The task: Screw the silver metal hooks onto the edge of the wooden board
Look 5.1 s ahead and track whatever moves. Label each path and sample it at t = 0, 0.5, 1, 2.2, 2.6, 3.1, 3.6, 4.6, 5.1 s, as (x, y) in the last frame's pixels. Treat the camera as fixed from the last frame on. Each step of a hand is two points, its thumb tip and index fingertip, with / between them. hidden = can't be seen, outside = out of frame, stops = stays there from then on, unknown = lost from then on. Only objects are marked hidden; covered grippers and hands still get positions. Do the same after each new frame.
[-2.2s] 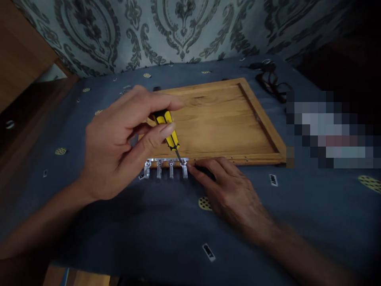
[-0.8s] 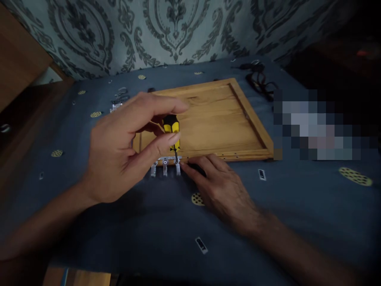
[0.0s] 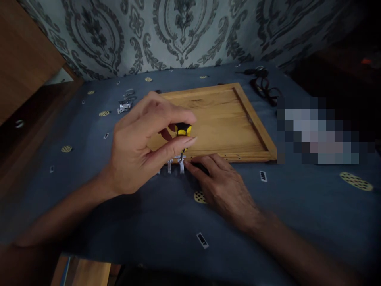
yellow and black screwdriver: (183, 137) (179, 134) (176, 131) (201, 133) (201, 135) (194, 132) stops
left hand: (193, 138)/(208, 125) (191, 136)/(199, 124) (185, 130)/(190, 119) (204, 128)/(211, 112) (203, 128)/(211, 115) (194, 128)/(206, 111) (190, 127)/(204, 112) (191, 128)/(211, 115) (191, 130)/(211, 109)

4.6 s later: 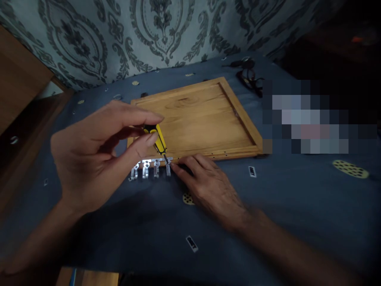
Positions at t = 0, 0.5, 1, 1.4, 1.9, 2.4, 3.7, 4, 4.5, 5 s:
yellow and black screwdriver: (158, 140) (157, 140) (158, 141) (154, 142) (156, 143) (154, 143) (151, 145) (154, 144) stops
left hand: (154, 134)/(166, 120) (156, 136)/(166, 114) (155, 134)/(165, 122) (156, 134)/(159, 125) (158, 133)/(158, 125) (157, 135)/(156, 121) (154, 136)/(152, 124) (156, 132)/(154, 122) (156, 134)/(152, 124) (155, 132)/(154, 127)

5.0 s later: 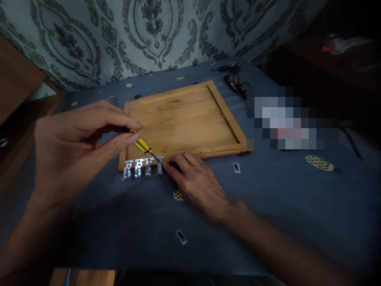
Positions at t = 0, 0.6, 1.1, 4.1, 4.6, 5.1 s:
left hand: (142, 131)/(141, 126) (155, 134)/(136, 134) (162, 135)/(143, 131) unknown

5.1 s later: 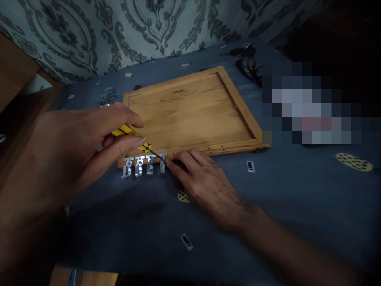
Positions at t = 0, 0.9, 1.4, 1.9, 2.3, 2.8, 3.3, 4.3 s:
yellow and black screwdriver: hidden (141, 143) (139, 144) (142, 149) (141, 147) (136, 144) (140, 143) (120, 140)

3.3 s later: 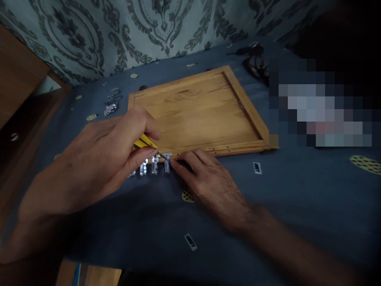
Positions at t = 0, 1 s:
yellow and black screwdriver: (147, 143) (127, 139)
left hand: (156, 148)/(155, 138) (133, 138)/(131, 134)

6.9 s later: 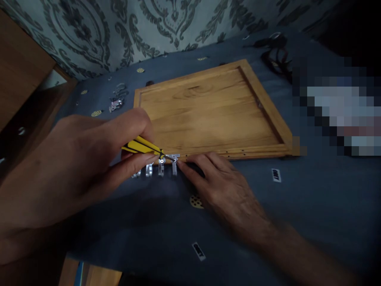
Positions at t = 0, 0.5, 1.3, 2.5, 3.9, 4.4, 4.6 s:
left hand: (148, 157)/(145, 144) (149, 158)/(149, 147) (152, 149)/(149, 144) (165, 145)/(156, 141) (164, 151)/(161, 142) (160, 152)/(157, 144) (159, 157)/(153, 143)

